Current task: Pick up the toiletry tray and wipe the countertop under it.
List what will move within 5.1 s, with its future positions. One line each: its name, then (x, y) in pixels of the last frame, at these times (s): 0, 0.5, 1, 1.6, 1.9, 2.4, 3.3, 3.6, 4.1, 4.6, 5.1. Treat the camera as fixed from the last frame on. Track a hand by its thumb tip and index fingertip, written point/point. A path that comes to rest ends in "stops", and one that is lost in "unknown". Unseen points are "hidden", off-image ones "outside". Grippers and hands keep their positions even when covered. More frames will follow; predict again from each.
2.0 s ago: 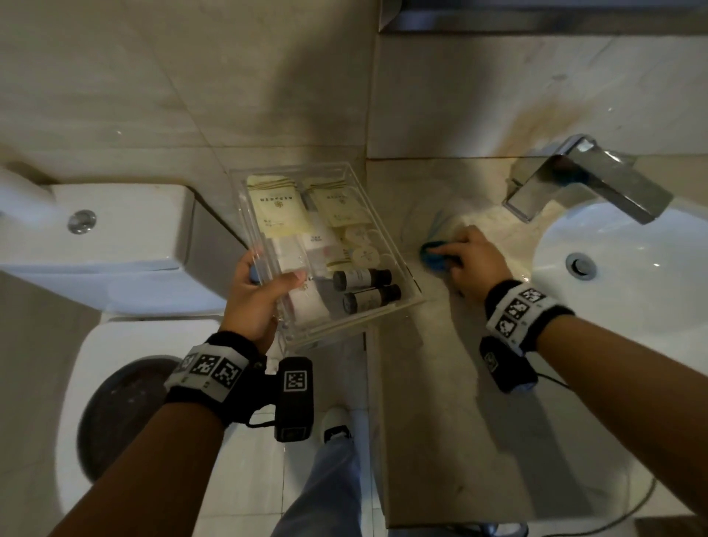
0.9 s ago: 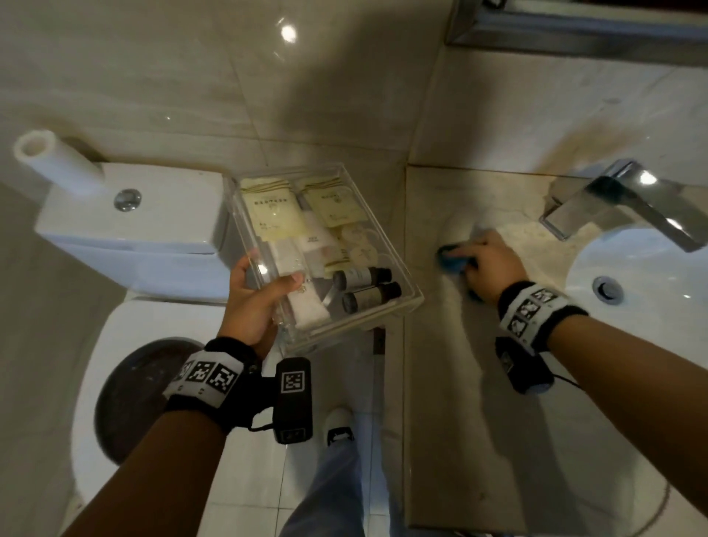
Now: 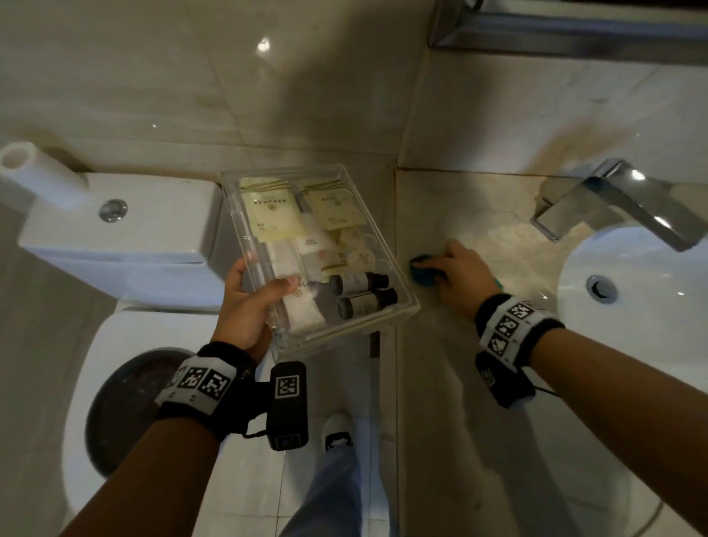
clear plastic toiletry tray: (319, 255) (334, 249) (337, 241) (340, 239) (340, 243) (355, 244) (351, 236) (347, 233) (352, 229) stops
blue cleaning cloth: (426, 270) (474, 241) (467, 243) (483, 222) (424, 246) (459, 258) (464, 221) (481, 203) (480, 192) (459, 184) (445, 188)
left hand: (293, 283)/(265, 251) (308, 276)/(279, 245) (317, 269)/(287, 240) (316, 267)/(290, 238) (317, 273)/(288, 242) (334, 272)/(306, 243) (328, 260)/(305, 229) (331, 258)/(299, 227) (329, 251)/(302, 222) (333, 250)/(301, 224) (335, 250)/(301, 222)
right hand: (437, 275)/(418, 260) (480, 265)/(476, 231) (485, 253)/(471, 236) (491, 230)/(492, 212) (437, 256)/(427, 237) (473, 268)/(463, 249) (474, 232)/(474, 211) (491, 216)/(484, 197) (481, 204)/(483, 186) (465, 197)/(461, 178) (456, 194)/(449, 184)

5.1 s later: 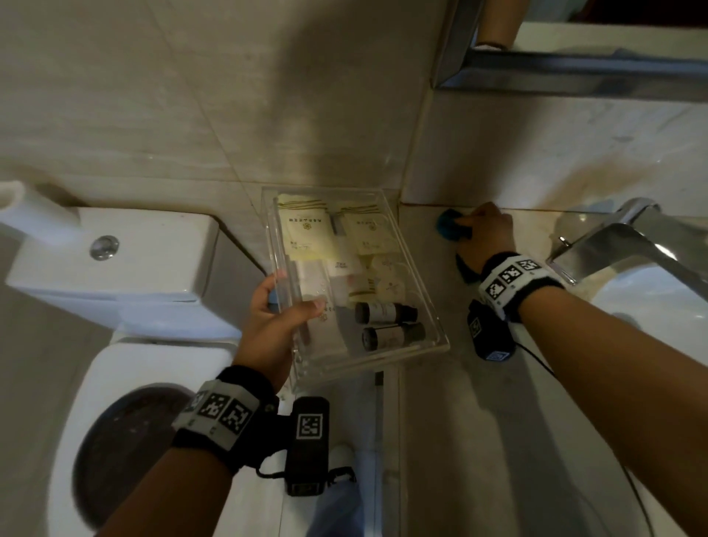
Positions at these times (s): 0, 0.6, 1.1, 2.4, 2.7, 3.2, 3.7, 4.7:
clear plastic toiletry tray: (351, 279) (350, 281) (350, 286) (360, 307) (357, 315) (378, 309) stops
blue cleaning cloth: (452, 226) (453, 263) (460, 270) (492, 320) (500, 353) (499, 374) (512, 367) (509, 284)
left hand: (330, 306)/(295, 270) (324, 305)/(295, 271) (331, 310)/(295, 276) (329, 330)/(304, 291) (330, 337)/(302, 298) (351, 332)/(322, 292) (353, 323)/(326, 282) (348, 334)/(320, 289)
right hand: (465, 232)/(456, 221) (468, 271)/(457, 256) (477, 282)/(465, 263) (508, 333)/(489, 314) (517, 371)/(502, 349) (509, 380)/(495, 361) (529, 379)/(513, 359) (520, 301)/(510, 276)

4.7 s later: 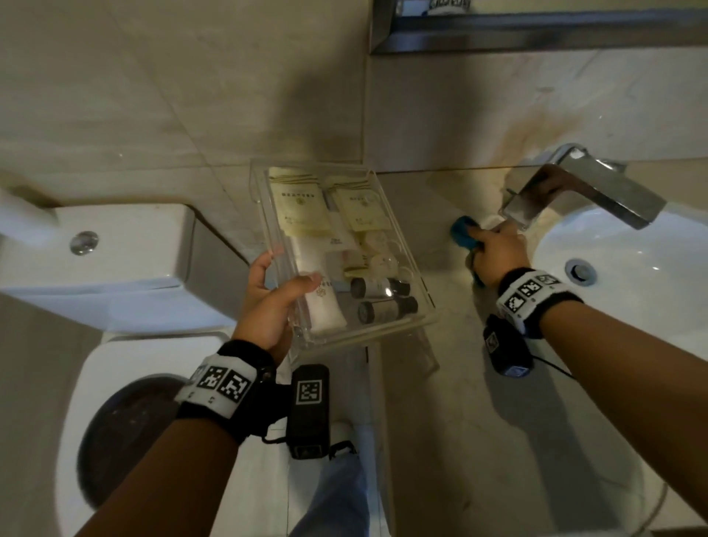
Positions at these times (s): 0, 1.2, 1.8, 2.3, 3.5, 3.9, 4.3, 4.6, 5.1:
clear plastic toiletry tray: (341, 252) (409, 284) (416, 274) (427, 258) (452, 234) stops
blue cleaning cloth: (466, 235) (518, 358) (558, 327) (558, 315) (515, 349) (492, 392) (518, 401) (584, 394) (570, 427)
left hand: (317, 282)/(289, 249) (397, 322)/(360, 286) (397, 303)/(361, 277) (409, 276)/(373, 272) (421, 266)/(386, 225) (495, 425)/(484, 354) (512, 494)/(484, 376) (526, 522)/(481, 388) (532, 526)/(482, 389)
right hand: (476, 248)/(467, 228) (532, 355)/(509, 341) (562, 324)/(549, 298) (566, 311)/(552, 286) (534, 361)/(512, 342) (505, 406)/(484, 380) (534, 422)/(511, 386) (599, 414)/(574, 382) (583, 448)/(562, 415)

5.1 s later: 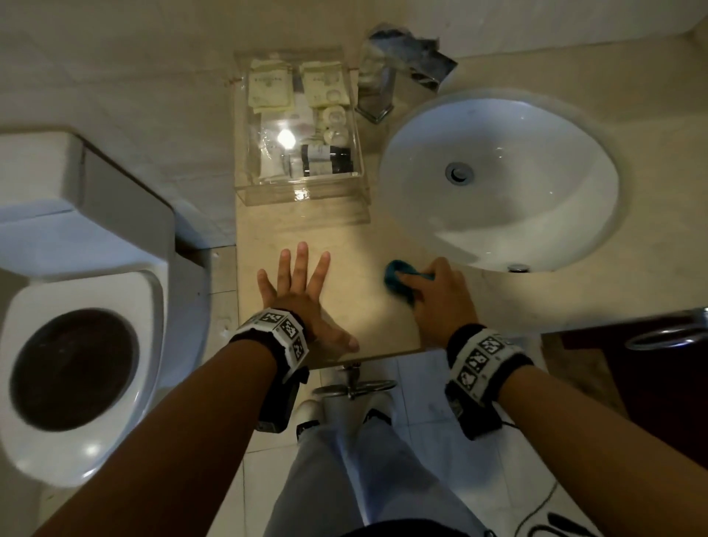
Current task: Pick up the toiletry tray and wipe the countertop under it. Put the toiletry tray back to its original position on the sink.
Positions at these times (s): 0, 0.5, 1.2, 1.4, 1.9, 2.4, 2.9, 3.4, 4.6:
blue cleaning cloth: (402, 279) (450, 298) (320, 337) (381, 314) (381, 351) (380, 283) (345, 279) (340, 287) (334, 296)
left hand: (355, 349)/(326, 254) (356, 348)/(325, 253) (306, 361)/(306, 272) (301, 368)/(305, 272) (300, 368)/(306, 269) (361, 296)/(349, 257) (311, 273)/(311, 254) (311, 280)/(303, 266) (251, 165)/(230, 135)
right hand: (411, 293)/(397, 271) (460, 318)/(455, 301) (326, 354)/(304, 337) (390, 329)/(372, 313) (388, 358)/(371, 358) (380, 288)/(382, 272) (368, 269)/(361, 267) (374, 280)/(371, 262) (342, 144)/(348, 120)

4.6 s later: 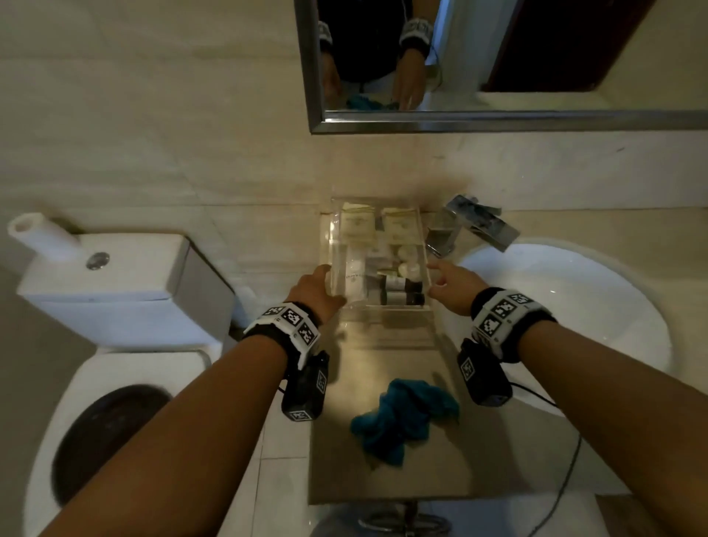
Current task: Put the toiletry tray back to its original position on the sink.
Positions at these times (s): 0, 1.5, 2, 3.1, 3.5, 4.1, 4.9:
clear plastic toiletry tray: (379, 258) (378, 276) (382, 308) (602, 377) (631, 350) (691, 307) (699, 288)
left hand: (345, 297)/(328, 268) (353, 290)/(328, 258) (350, 325)/(326, 282) (580, 395)/(533, 326) (599, 357)/(568, 304) (671, 318)/(634, 277) (689, 297)/(642, 265)
right hand: (426, 291)/(428, 267) (408, 280)/(413, 263) (423, 316)/(433, 295) (664, 400)/(635, 372) (690, 374)/(667, 354) outside outside

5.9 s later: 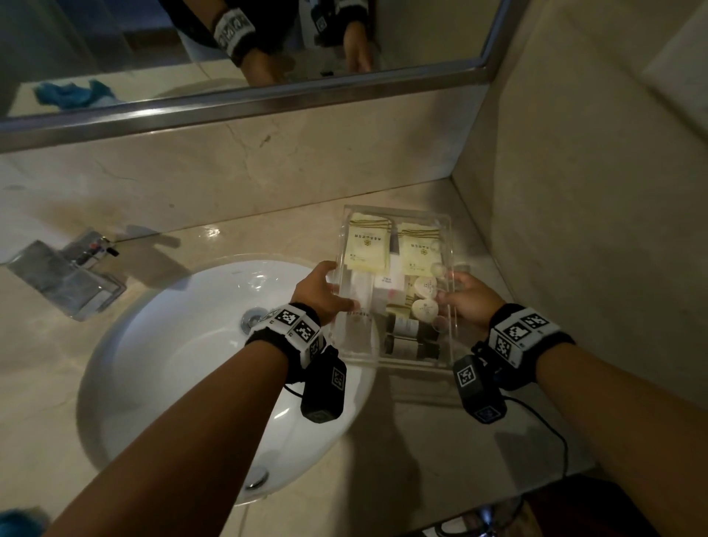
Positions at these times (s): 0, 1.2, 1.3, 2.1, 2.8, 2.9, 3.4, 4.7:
clear plastic toiletry tray: (395, 286) (407, 291) (409, 293) (407, 293) (390, 276) (389, 276) (392, 259) (397, 233)
left hand: (360, 305)/(339, 268) (343, 328)/(333, 292) (338, 316)/(327, 280) (377, 333)/(311, 293) (348, 314)/(299, 275) (357, 320)/(302, 280) (358, 298)/(307, 253) (360, 266)/(326, 232)
right hand: (430, 295)/(436, 277) (440, 317)/(451, 327) (437, 329)/(445, 337) (441, 329)/(427, 285) (414, 321)/(407, 278) (414, 321)/(410, 273) (426, 303)/(431, 265) (430, 271)/(456, 233)

